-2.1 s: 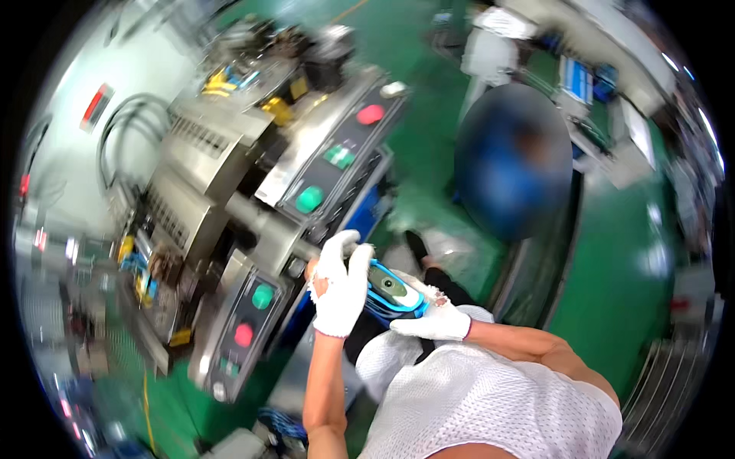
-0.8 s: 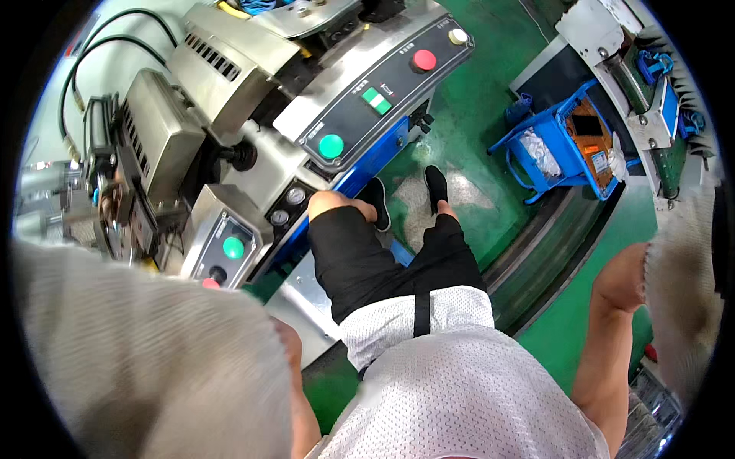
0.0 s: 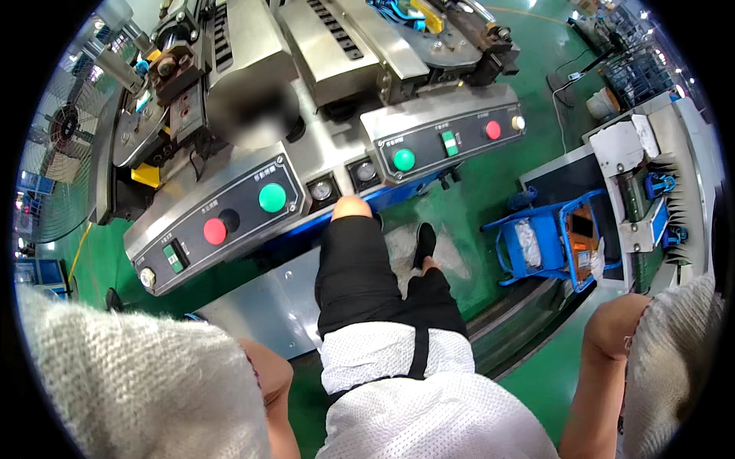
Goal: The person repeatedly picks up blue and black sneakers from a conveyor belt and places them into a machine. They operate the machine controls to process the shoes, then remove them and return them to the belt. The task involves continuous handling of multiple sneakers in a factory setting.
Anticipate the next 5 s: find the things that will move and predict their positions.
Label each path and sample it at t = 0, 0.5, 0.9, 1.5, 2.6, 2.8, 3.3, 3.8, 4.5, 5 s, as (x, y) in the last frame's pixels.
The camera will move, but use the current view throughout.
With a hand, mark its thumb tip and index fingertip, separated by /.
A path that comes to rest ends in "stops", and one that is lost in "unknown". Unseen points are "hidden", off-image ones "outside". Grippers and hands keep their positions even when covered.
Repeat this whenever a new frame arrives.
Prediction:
blue and black sneaker: (396, 11) (396, 11) (396, 11) (396, 11) (396, 11) (396, 11) (402, 10) (438, 139) (349, 247) (356, 260)
blue and black sneaker: hidden hidden outside outside (486, 238) (503, 236) (479, 253) (531, 79) (402, 4) outside

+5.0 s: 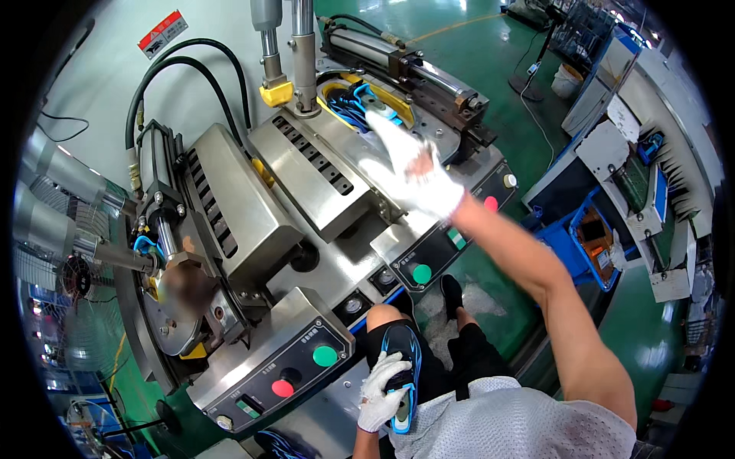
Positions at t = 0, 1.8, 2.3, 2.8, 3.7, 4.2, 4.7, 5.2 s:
blue and black sneaker: (401, 373) (678, 228) (686, 230) (697, 233) stops
left hand: (406, 388)/(407, 366) (608, 446)/(655, 416) unknown
right hand: (364, 169)/(374, 123) (672, 213)/(675, 219) (574, 323)/(584, 311) (526, 345)/(533, 321) (414, 386)/(404, 370) (438, 382)/(428, 365) (430, 414)/(419, 394) (387, 442)/(372, 419)

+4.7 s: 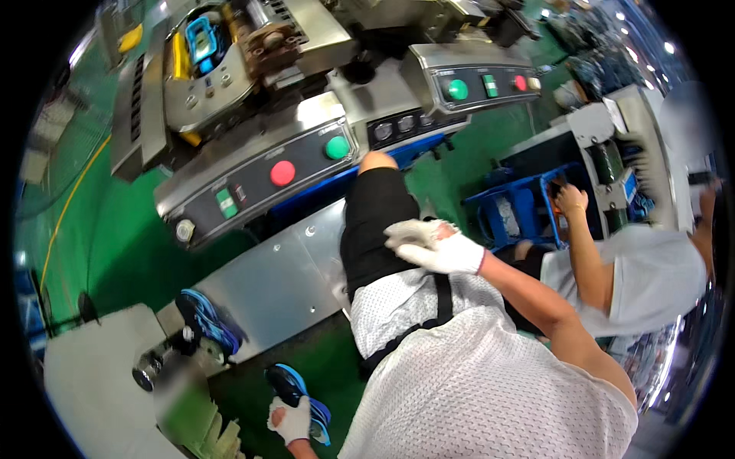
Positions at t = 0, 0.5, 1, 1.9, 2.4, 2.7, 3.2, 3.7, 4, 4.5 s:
blue and black sneaker: (203, 42) (203, 42) (203, 42) (153, 70) (231, 322) (254, 325) (251, 320) (260, 316) (260, 320) (341, 267)
blue and black sneaker: (299, 402) (304, 385) (304, 235) (446, 169) (216, 37) (195, 49) (208, 63) (168, 37) stops
left hand: (302, 401)/(279, 402) (306, 393)/(284, 383) (261, 241)/(243, 172) (149, 46)/(115, 53) (237, 348)/(203, 346) (278, 349)/(248, 346) (280, 347)/(251, 343) (280, 328)/(248, 330) (266, 328)/(249, 321) (275, 238)/(305, 250)
right hand: (404, 252)/(392, 233) (355, 282)/(338, 258) (353, 241)/(320, 242) (482, 233)/(467, 182) (237, 41)/(238, 39) (179, 44)/(187, 39) (175, 61)/(196, 41) (227, 197)/(207, 107) (320, 201)/(297, 151) (389, 310)/(357, 247)

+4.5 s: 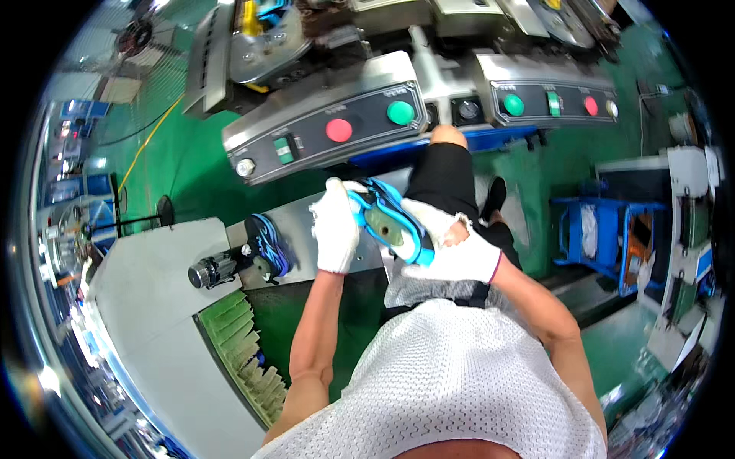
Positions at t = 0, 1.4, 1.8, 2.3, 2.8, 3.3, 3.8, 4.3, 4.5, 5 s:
blue and black sneaker: outside outside outside outside outside outside outside (592, 74) (486, 170) (459, 157)
blue and black sneaker: (388, 221) (316, 247) stops
blue and black sneaker: hidden (292, 406) (317, 399) (312, 336) (312, 269) (595, 184) (578, 196) (619, 59) outside outside
left hand: (337, 181)/(361, 198) (316, 321)/(296, 317) (310, 410)/(313, 413) (317, 339)/(313, 340) (343, 246)/(339, 238) (559, 6)/outside outside (551, 105)/(566, 98) (471, 203)/(493, 189) (435, 220)/(448, 197)
right hand: (409, 271)/(404, 209) (405, 205)/(385, 171) (424, 191)/(406, 166) (399, 249)/(384, 215) (359, 275)/(356, 246) (576, 222)/(569, 223) (561, 244)/(560, 253) (613, 86)/(617, 89) outside outside

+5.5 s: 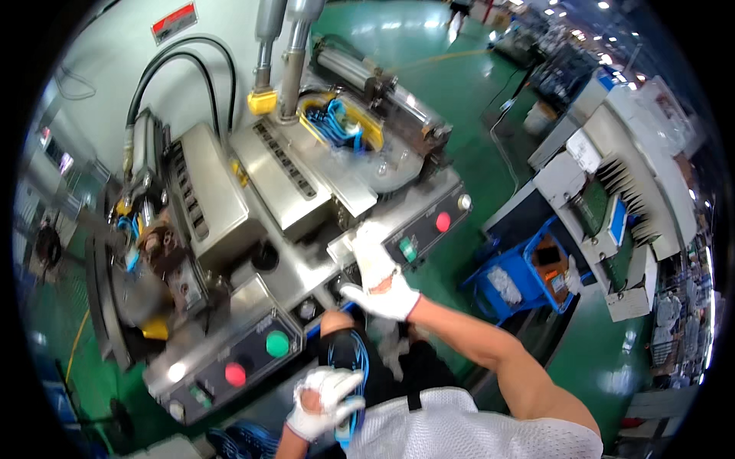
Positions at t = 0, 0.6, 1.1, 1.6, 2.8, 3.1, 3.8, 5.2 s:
blue and black sneaker: (348, 379) (383, 391) (377, 380) (530, 343) (636, 240) stops
blue and black sneaker: (269, 446) (269, 446) (269, 444) (279, 427) (529, 251) (598, 222) hidden (606, 190)
blue and black sneaker: outside outside outside outside outside outside outside (335, 449)
left hand: (363, 401)/(358, 379) (348, 358)/(350, 360) (270, 452)/outside (288, 452)/(275, 436) (527, 290)/(515, 266) (573, 303)/(589, 263) outside (295, 448)/(262, 425)
right hand: (349, 286)/(357, 236) (396, 412)/(387, 364) (385, 403)/(377, 362) (536, 364)/(536, 348) (508, 310)/(539, 276) (580, 233)/(608, 232) (506, 255)/(510, 238) (332, 410)/(312, 419)

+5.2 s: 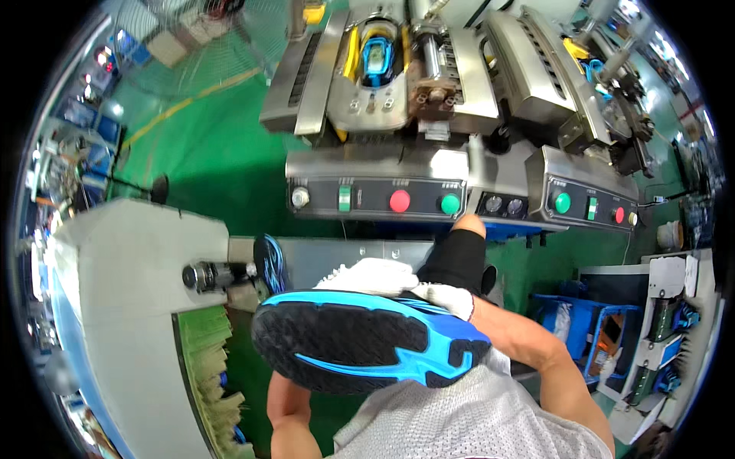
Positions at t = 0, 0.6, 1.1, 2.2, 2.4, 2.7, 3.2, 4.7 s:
blue and black sneaker: (377, 57) (376, 69) (333, 55) (323, 287) (323, 271) (324, 284) (381, 283) (676, 323)
blue and black sneaker: (370, 341) (525, 282) (518, 218) (379, 68) (389, 62) (379, 49) stops
left hand: (373, 308)/(357, 265) (381, 62)/(353, 46) (292, 109)/(264, 79) (328, 315)/(312, 295) (333, 301)/(312, 283) (335, 306)/(313, 285) (345, 252)/(351, 255) (488, 298)/(487, 288)
right hand: (430, 296)/(395, 295) (532, 315)/(526, 293) (528, 282)/(527, 258) (361, 54)/(386, 46) (357, 41)/(381, 39) (366, 184)/(383, 124) (417, 325)/(422, 258) (643, 312)/(650, 313)

